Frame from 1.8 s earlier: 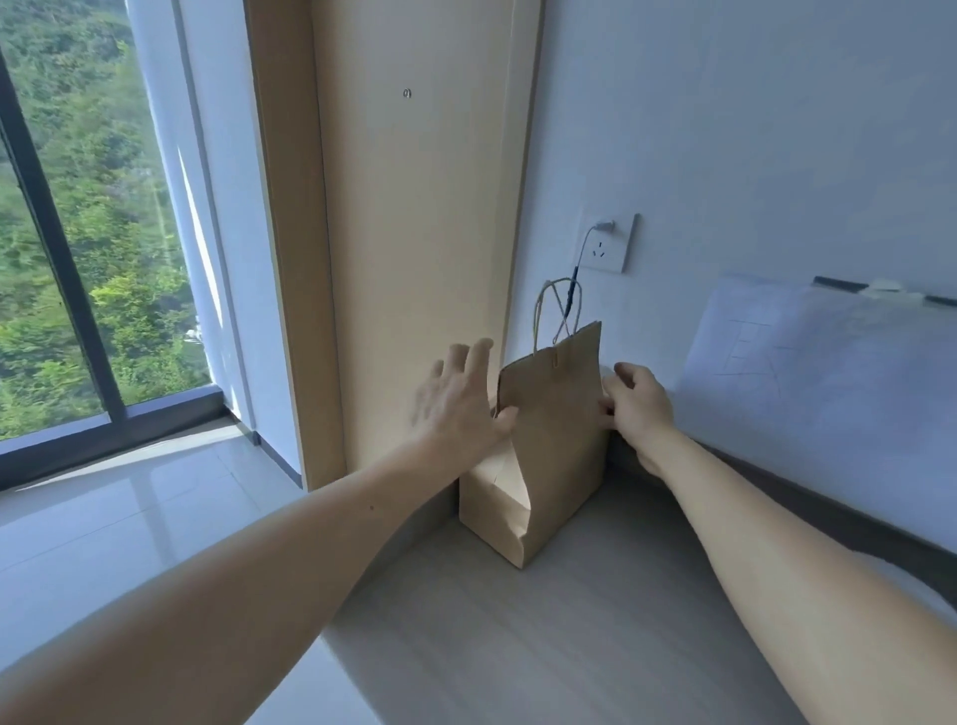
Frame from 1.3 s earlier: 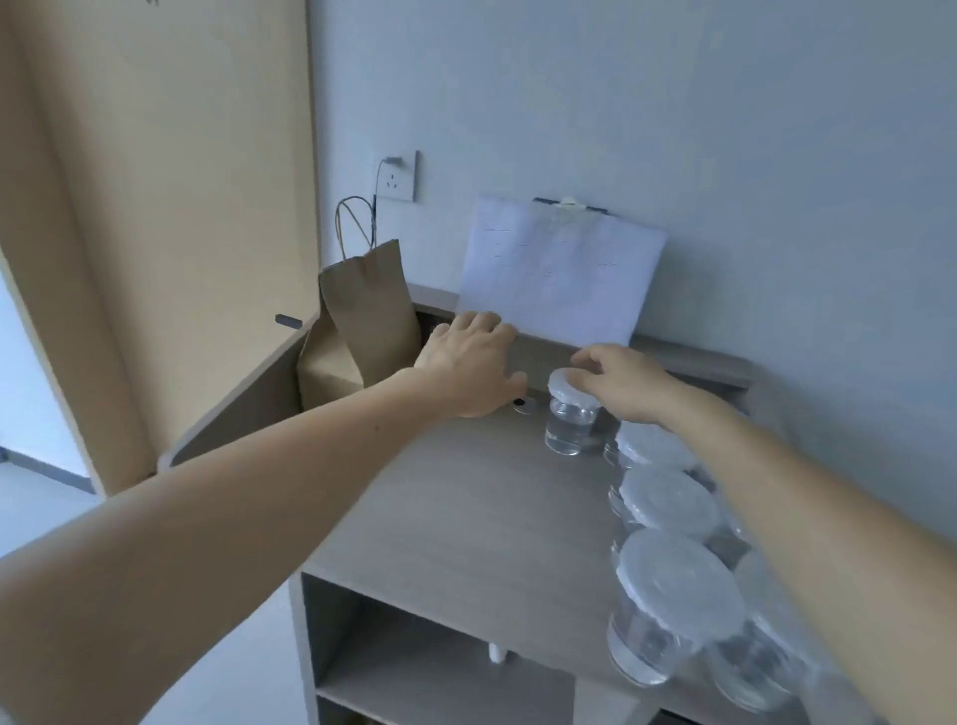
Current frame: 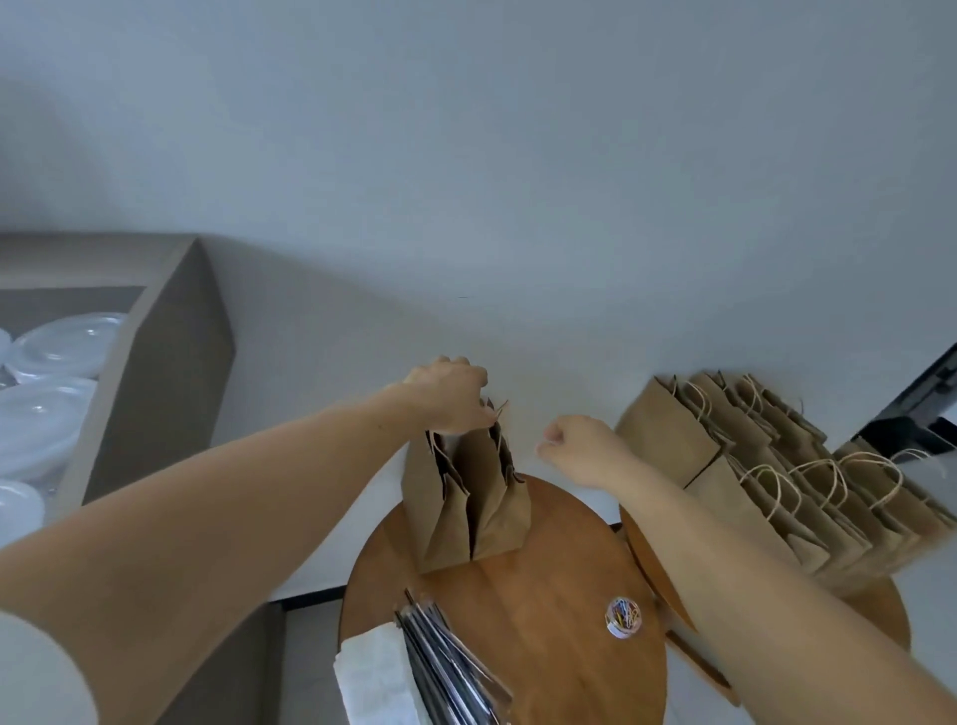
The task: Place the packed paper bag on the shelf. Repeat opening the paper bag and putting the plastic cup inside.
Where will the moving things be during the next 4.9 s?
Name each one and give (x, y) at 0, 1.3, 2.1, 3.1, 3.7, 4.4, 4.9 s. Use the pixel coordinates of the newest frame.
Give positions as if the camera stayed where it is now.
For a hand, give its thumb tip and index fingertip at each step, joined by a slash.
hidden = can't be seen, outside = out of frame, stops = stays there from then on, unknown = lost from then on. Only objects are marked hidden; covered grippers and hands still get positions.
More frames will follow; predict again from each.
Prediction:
brown paper bag with handles: (495, 496) (577, 583) (595, 604) (596, 614) (593, 599) stops
left hand: (490, 407)/(481, 379) (557, 571)/(532, 548) (589, 608)/(560, 598) (595, 637)/(537, 618) (485, 484)/(446, 438) outside outside
right hand: (542, 442)/(558, 444) (601, 593)/(625, 610) (594, 596)/(594, 578) (609, 614)/(598, 571) (552, 472)/(526, 444) outside outside

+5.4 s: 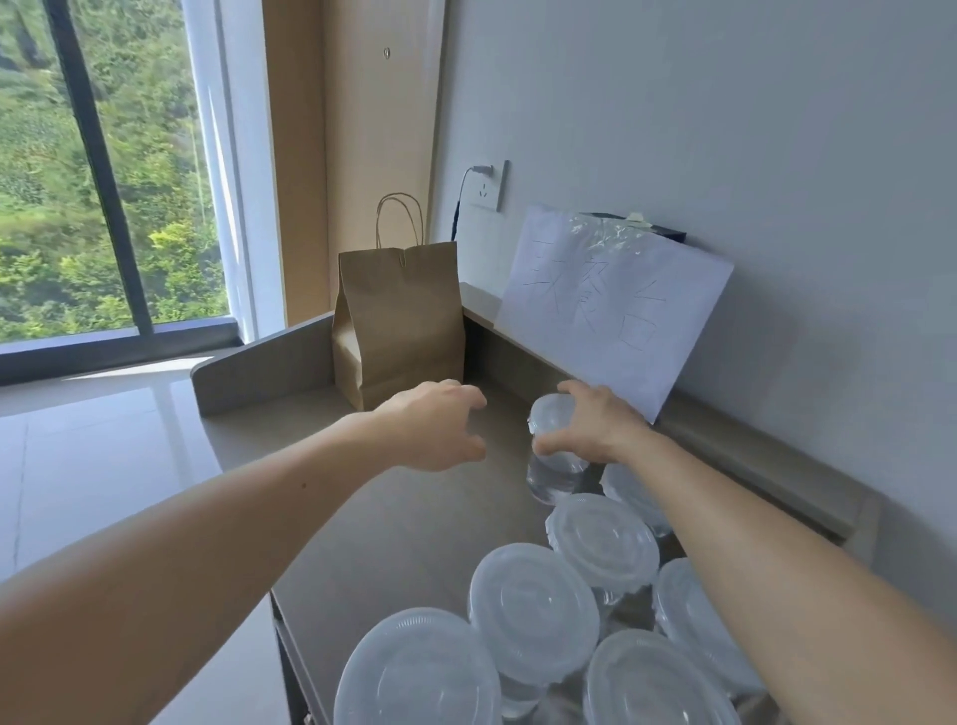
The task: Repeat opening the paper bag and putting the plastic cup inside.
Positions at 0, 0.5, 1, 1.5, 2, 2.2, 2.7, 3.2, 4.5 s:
clear lidded plastic cup: (556, 447) (902, 458) outside outside outside outside hidden outside hidden
left hand: (480, 442)/(482, 395) (721, 466)/(705, 404) outside outside outside outside outside outside outside
right hand: (535, 445)/(560, 384) (925, 459)/(914, 336) outside unknown

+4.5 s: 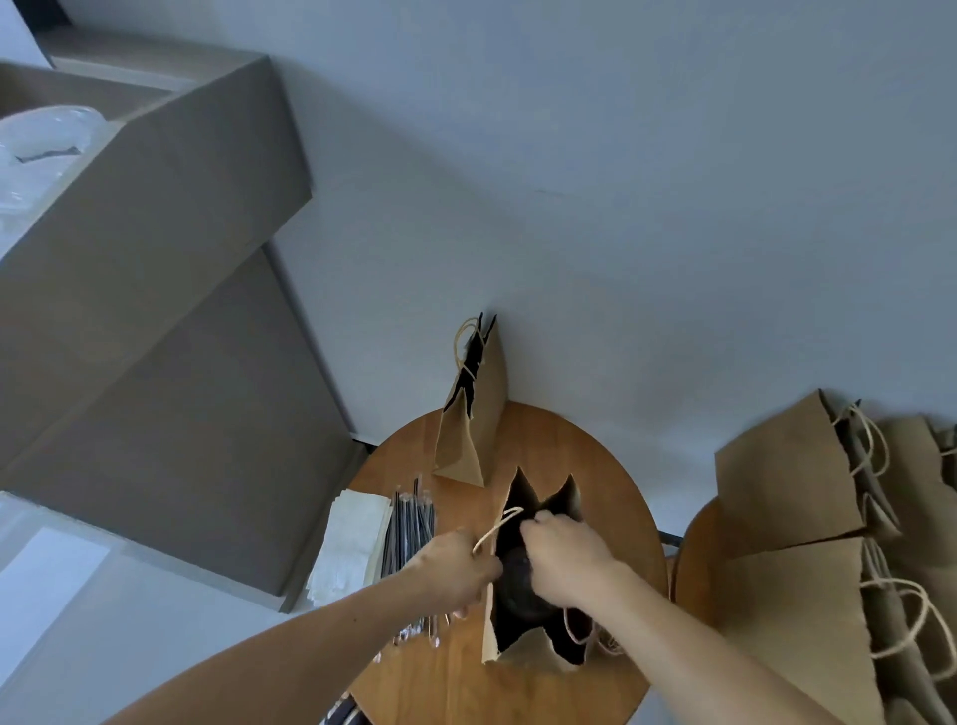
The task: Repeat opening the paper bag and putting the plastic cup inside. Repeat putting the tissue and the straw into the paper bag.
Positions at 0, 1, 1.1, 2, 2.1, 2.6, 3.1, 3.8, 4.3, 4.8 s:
white paper tissue: (350, 546) (350, 546) (350, 546) (350, 546) (350, 546) (349, 537) (367, 540) (332, 549) (357, 528) (370, 506)
wrapped black straw: hidden hidden hidden hidden hidden hidden hidden (425, 554) (428, 552) (417, 506)
left hand: (496, 565)/(485, 561) (307, 501)/(314, 510) (306, 509)/(314, 517) (311, 531)/(318, 536) (310, 532)/(316, 537) (312, 525)/(318, 526) (359, 519)/(364, 519) (313, 530)/(319, 541) (341, 511)/(351, 516) (355, 493)/(367, 495)
right hand: (534, 563)/(526, 541) (360, 547)/(371, 556) (355, 553)/(366, 563) (356, 543)/(384, 550) (357, 544)/(379, 557) (363, 540)/(364, 547) (373, 540)/(382, 535) (345, 554)/(353, 550) (438, 555)/(447, 549) (414, 524)/(413, 520)

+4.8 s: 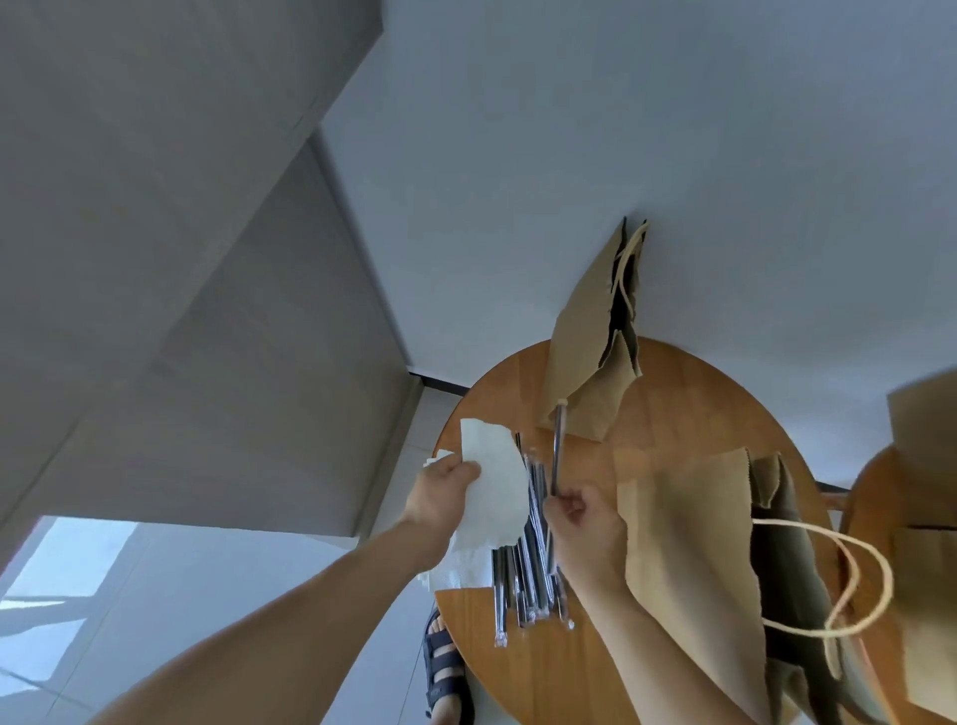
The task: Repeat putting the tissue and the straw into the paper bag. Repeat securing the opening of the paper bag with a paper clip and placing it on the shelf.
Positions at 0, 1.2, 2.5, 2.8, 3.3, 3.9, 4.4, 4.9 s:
brown paper bag with handles: (733, 586) (733, 586) (733, 587) (722, 576) (715, 597) (714, 570) (708, 555) (718, 521)
white paper tissue: (492, 484) (891, 468) (715, 586) (688, 582) (729, 611) hidden hidden hidden
wrapped black straw: (556, 486) (936, 518) (730, 599) (695, 569) (743, 608) hidden hidden hidden
left hand: (472, 469)/(485, 470) (898, 422)/(858, 408) (680, 597)/(702, 643) (662, 592)/(685, 632) (695, 590)/(677, 546) (800, 652)/(758, 581) (748, 515)/(756, 548) (750, 504)/(750, 484)
right hand: (548, 504)/(549, 501) (860, 467)/(852, 449) (718, 553)/(721, 575) (708, 552)/(703, 564) (768, 505)/(759, 487) (819, 573)/(772, 594) (835, 524)/(840, 454) (824, 494)/(816, 487)

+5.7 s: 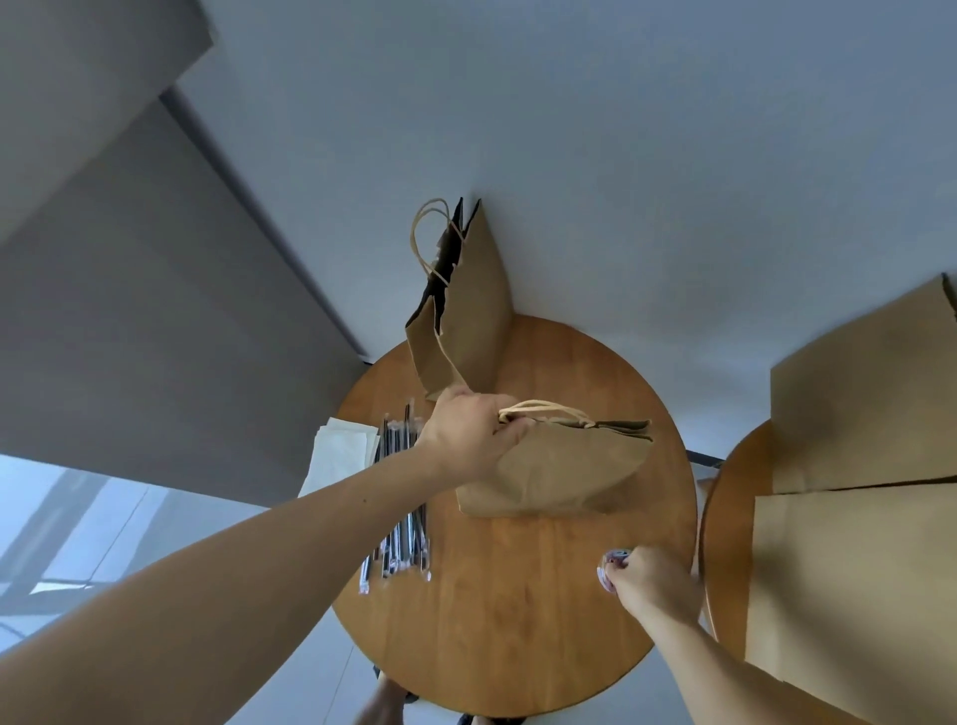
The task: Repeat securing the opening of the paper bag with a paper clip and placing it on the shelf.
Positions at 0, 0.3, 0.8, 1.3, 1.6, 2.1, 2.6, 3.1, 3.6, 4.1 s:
brown paper bag with handles: (546, 465) (550, 466) (555, 466) (540, 465) (536, 463) (538, 462) (539, 463) (541, 470) (534, 462) (261, 443)
small red paper clip: hidden (622, 566) (590, 492) (547, 409) (541, 409) (539, 415) (542, 419) (535, 413) (528, 407) (227, 258)
left hand: (526, 411)/(510, 430) (531, 411)/(517, 427) (534, 407)/(514, 432) (524, 423)/(524, 419) (527, 415)/(527, 424) (525, 412)/(518, 430) (530, 416)/(521, 432) (469, 461)/(471, 405) (442, 425)/(449, 434) (24, 350)/(90, 380)
right hand: (622, 567)/(626, 591) (631, 559)/(629, 573) (591, 496)/(584, 489) (552, 407)/(551, 394) (545, 404)/(536, 396) (542, 414)/(539, 408) (546, 418)/(542, 408) (625, 457)/(636, 403) (617, 420)/(615, 425) (455, 246)/(466, 283)

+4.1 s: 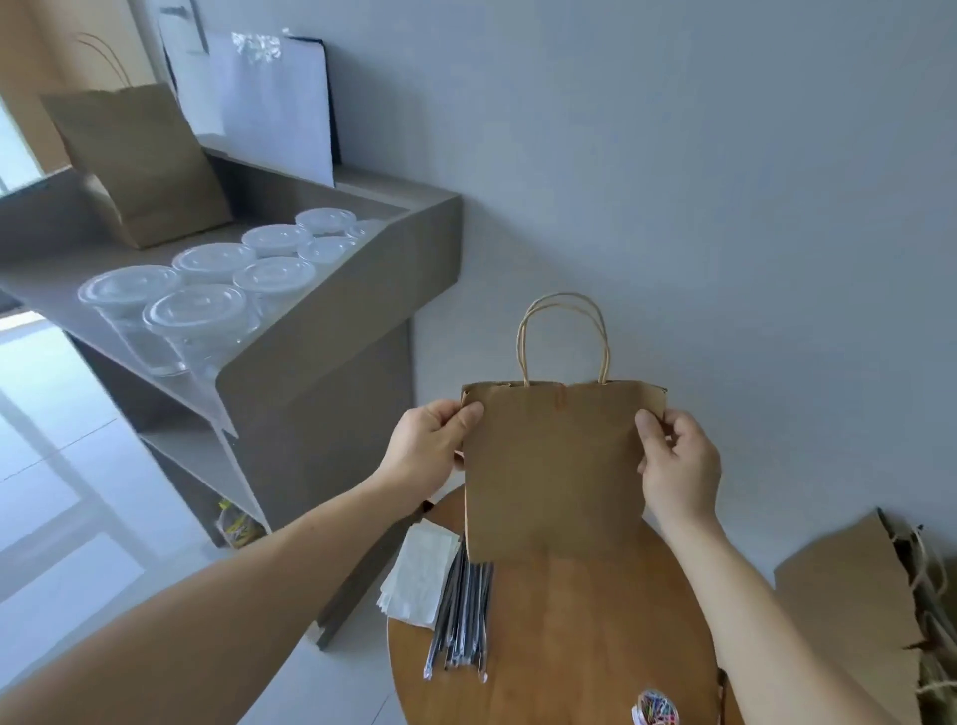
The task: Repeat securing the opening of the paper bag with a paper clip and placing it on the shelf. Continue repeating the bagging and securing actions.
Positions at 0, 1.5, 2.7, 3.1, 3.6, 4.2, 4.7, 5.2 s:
brown paper bag with handles: (556, 468) (56, 213) (130, 248) (130, 247) (132, 221) (132, 221) hidden hidden
small red paper clip: (559, 396) outside outside outside hidden hidden hidden hidden
left hand: (476, 409)/(485, 427) outside outside outside outside (233, 210)/(263, 154) (493, 386)/(519, 332) (529, 405)/(525, 389)
right hand: (642, 413)/(642, 427) outside (62, 110)/(38, 98) (53, 108)/(38, 97) (19, 175)/(50, 150) (283, 241)/(322, 224) (549, 441)/(582, 423) (569, 446)/(584, 455)

